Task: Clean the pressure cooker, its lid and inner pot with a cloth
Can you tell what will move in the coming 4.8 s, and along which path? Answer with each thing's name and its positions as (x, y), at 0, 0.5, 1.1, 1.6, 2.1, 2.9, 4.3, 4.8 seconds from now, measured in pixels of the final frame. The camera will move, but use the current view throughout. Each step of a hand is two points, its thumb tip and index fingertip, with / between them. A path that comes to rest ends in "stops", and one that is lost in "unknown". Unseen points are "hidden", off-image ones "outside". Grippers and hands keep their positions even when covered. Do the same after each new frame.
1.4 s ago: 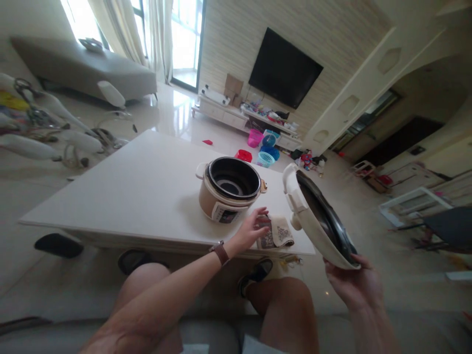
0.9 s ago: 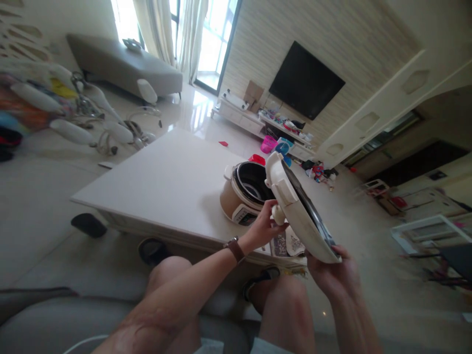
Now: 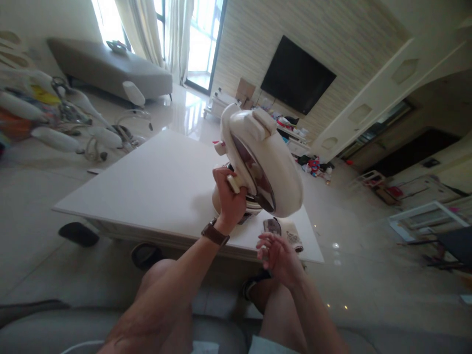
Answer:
cream and maroon pressure cooker lid: (263, 160) (272, 169) (261, 180) (255, 183) stops
left hand: (239, 190)/(234, 181) (254, 163)/(261, 156) (267, 170)/(266, 169) (261, 174)/(260, 169) (260, 175)/(258, 172) (264, 172)/(256, 170) (267, 173)/(262, 167) (267, 174)/(261, 167)
right hand: (273, 235)/(261, 237) (223, 274)/(229, 278) (283, 243)/(278, 252) (293, 239)/(287, 250) (294, 238)/(289, 250) (299, 233)/(292, 250) (289, 229)/(283, 247) (288, 228)/(281, 246)

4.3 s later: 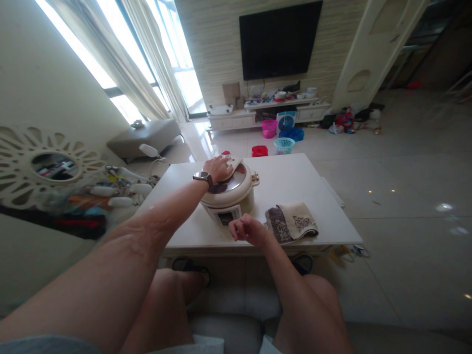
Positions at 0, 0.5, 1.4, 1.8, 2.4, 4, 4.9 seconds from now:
cream and maroon pressure cooker lid: (226, 181) (226, 182) (225, 181) (225, 182) (226, 181) (227, 176) (227, 169)
left hand: (231, 166)/(229, 161) (232, 166)/(228, 161) (231, 169)/(226, 164) (232, 169)/(226, 164) (232, 165)/(224, 163) (232, 159)/(223, 158) (232, 153)/(223, 153)
right hand: (240, 218)/(246, 239) (238, 218)/(244, 238) (239, 211)/(235, 206) (237, 211)/(235, 206) (237, 212)/(235, 206) (232, 211)/(240, 199) (221, 229)/(223, 216)

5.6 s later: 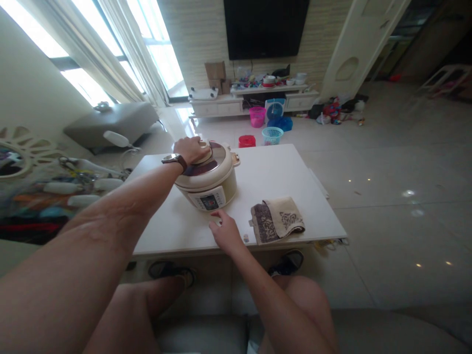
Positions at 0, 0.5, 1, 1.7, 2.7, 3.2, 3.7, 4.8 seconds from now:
beige and brown patterned cloth: (278, 220) (278, 220) (275, 219) (269, 200) (212, 188) (190, 208) (178, 197) (127, 188)
left hand: (209, 147)/(200, 147) (211, 153)/(202, 151) (212, 152)/(204, 149) (175, 142)/(170, 136) (175, 197)/(187, 206) (147, 200)/(182, 192) (150, 193)/(164, 185) (99, 198)/(112, 185)
right hand: (210, 224)/(208, 216) (239, 217)/(237, 213) (289, 214)/(290, 216) (283, 198)/(278, 195) (229, 184)/(226, 178) unknown

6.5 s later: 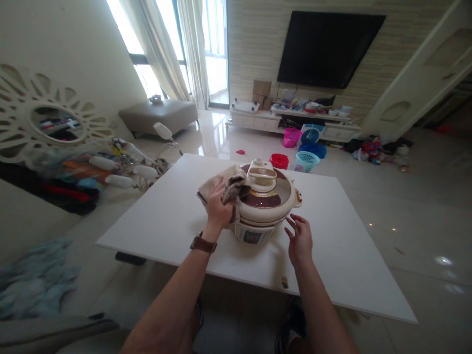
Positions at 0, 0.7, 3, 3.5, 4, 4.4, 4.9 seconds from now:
beige and brown patterned cloth: (223, 187) (218, 196) (214, 204) (224, 204) (236, 203) (247, 203) (221, 198)
left hand: (238, 197)/(237, 187) (226, 202)/(225, 200) (217, 204)/(220, 203) unknown
right hand: (296, 221)/(295, 218) (299, 221)/(297, 220) (287, 224)/(288, 216) stops

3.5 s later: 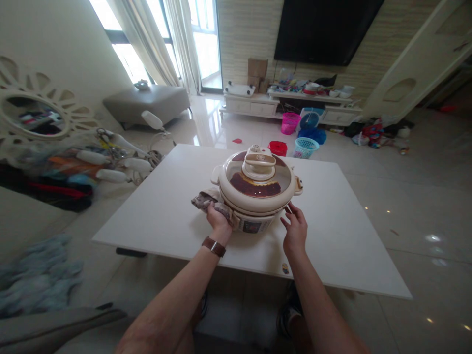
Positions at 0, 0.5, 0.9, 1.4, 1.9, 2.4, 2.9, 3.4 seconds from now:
beige and brown patterned cloth: (221, 195) (233, 194) (245, 193) (217, 188) (209, 197) (211, 203) (228, 206) (251, 193)

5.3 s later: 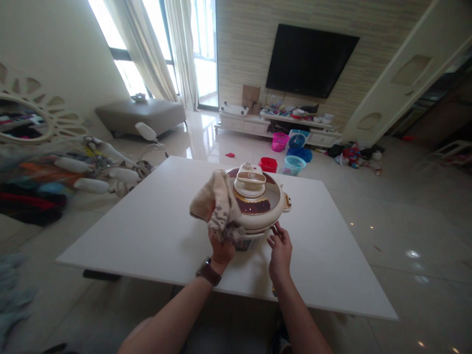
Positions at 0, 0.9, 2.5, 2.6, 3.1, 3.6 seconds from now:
beige and brown patterned cloth: (218, 206) (198, 208) (228, 216) (239, 212) (220, 200) (202, 203)
left hand: (231, 225)/(227, 224) (210, 213)/(211, 214) (245, 244)/(242, 232) (253, 247)/(252, 228) (228, 218)/(220, 207) (216, 212)/(213, 218)

